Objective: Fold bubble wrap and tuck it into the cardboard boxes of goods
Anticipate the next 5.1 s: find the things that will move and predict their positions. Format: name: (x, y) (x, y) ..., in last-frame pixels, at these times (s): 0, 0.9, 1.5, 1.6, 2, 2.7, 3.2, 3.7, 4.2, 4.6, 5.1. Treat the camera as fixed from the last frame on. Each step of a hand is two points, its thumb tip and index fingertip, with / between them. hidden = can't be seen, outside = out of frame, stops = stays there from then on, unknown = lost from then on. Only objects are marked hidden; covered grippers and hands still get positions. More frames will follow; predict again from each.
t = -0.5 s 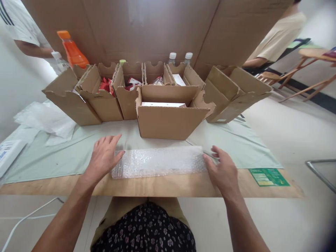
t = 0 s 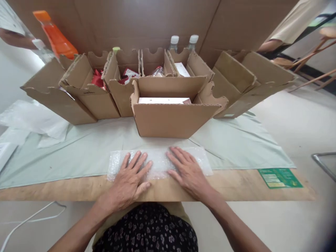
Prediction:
long bubble wrap strip: (160, 162) (154, 168) (141, 172) (137, 166) (138, 162) (132, 159) (130, 156) (132, 162) (130, 166) stops
left hand: (149, 180)/(153, 163) (112, 149)/(109, 138) (152, 231)/(149, 180) (145, 200)/(143, 171) (133, 179)/(131, 160) (129, 174)/(126, 157) (136, 185)/(143, 181) (127, 183)/(130, 178) (129, 190)/(132, 183) (128, 185)/(128, 174) (118, 181)/(115, 168)
right hand: (167, 168)/(164, 154) (193, 179)/(195, 166) unknown

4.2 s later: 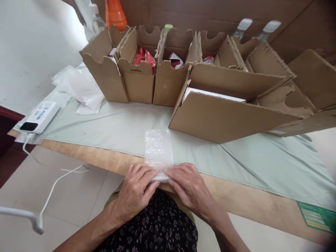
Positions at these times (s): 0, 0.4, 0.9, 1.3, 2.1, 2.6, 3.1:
long bubble wrap strip: (159, 155) (158, 154) (158, 157) (160, 174) hidden hidden hidden
left hand: (156, 178)/(159, 172) (154, 172)/(156, 163) (146, 166)/(144, 153) (162, 176)/(164, 169) (200, 112)/(202, 93) (192, 114)/(193, 107) (186, 112)/(193, 104)
right hand: (170, 177)/(162, 173) (170, 176)/(164, 170) (167, 169)/(164, 162) (175, 184)/(178, 163) unknown

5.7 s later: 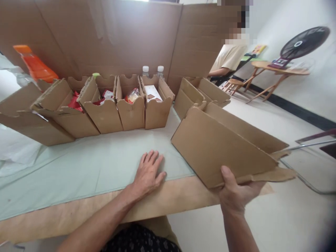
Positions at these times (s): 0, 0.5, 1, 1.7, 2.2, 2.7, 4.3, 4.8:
cardboard box with white carton: (223, 147) (206, 127) (196, 116) (182, 101) stops
taped cardboard box with white carton: (158, 102) (158, 102) (158, 102) (158, 102) (166, 117) (176, 153) (132, 120) (135, 122)
left hand: (162, 171)/(163, 155) (162, 172)/(163, 159) (162, 172)/(163, 160) (163, 174)/(164, 162) (134, 145)/(133, 138) (131, 170)/(131, 156) (112, 153)/(102, 133) (3, 146)/(6, 143)
right hand: (219, 164)/(249, 158) (195, 146)/(230, 141) unknown

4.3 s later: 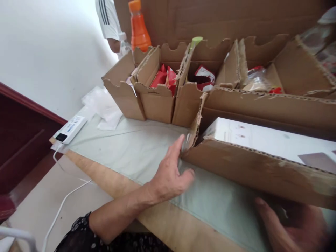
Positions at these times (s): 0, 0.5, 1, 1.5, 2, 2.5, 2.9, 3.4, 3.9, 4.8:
wide bubble wrap sheet: (102, 104) (103, 105) (115, 143) hidden (205, 238) outside (218, 220) outside outside outside
taped cardboard box with white carton: (268, 143) (277, 153) stops
left hand: (185, 166)/(182, 134) (103, 112)/(104, 109) (122, 156)/(119, 157) (187, 233)/(215, 243) (165, 187)/(169, 165) (174, 208)/(184, 193) (170, 207)/(185, 194) outside/(172, 200) (170, 194)/(168, 179) (185, 215)/(201, 207)

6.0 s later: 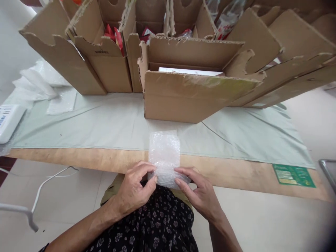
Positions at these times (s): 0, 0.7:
right hand: (177, 177)/(173, 170) (173, 182)/(167, 176)

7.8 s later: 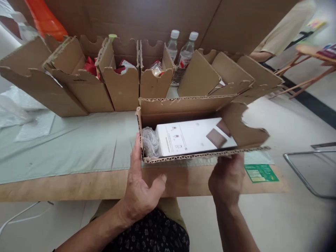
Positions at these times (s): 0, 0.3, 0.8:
wide bubble wrap sheet: (150, 142) (160, 133) (178, 128)
taped cardboard box with white carton: (194, 132) (181, 115) (181, 110)
left hand: (163, 171)/(139, 137) (165, 169)/(151, 136) (177, 174)/(170, 138)
right hand: (227, 153)/(220, 140) (208, 116)/(210, 106) (205, 112)/(204, 97)

